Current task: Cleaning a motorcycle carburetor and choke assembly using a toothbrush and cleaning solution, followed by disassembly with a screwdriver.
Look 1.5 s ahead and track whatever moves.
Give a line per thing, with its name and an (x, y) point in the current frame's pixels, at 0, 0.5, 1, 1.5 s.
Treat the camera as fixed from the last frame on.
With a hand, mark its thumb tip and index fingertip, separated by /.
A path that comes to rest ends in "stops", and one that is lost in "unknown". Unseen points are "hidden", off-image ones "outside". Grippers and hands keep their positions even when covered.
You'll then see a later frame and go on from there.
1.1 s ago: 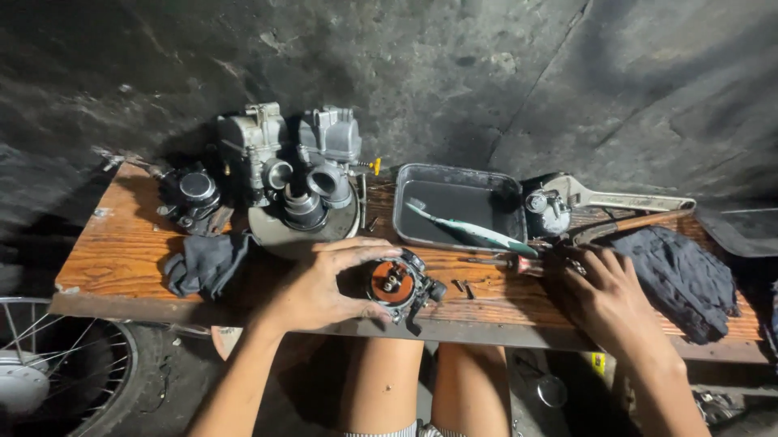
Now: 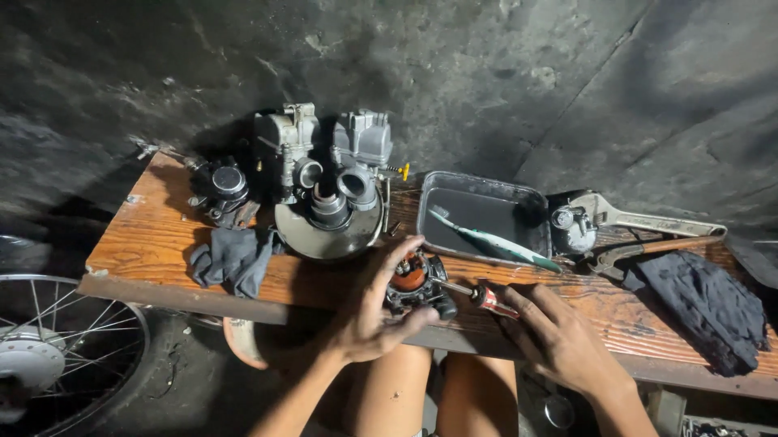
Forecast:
left hand: (429, 313)/(419, 239) (436, 309)/(392, 223) (433, 299)/(394, 224) (429, 299)/(389, 218)
right hand: (515, 329)/(508, 291) (519, 319)/(510, 285) (506, 305)/(502, 277) (511, 305)/(505, 285)

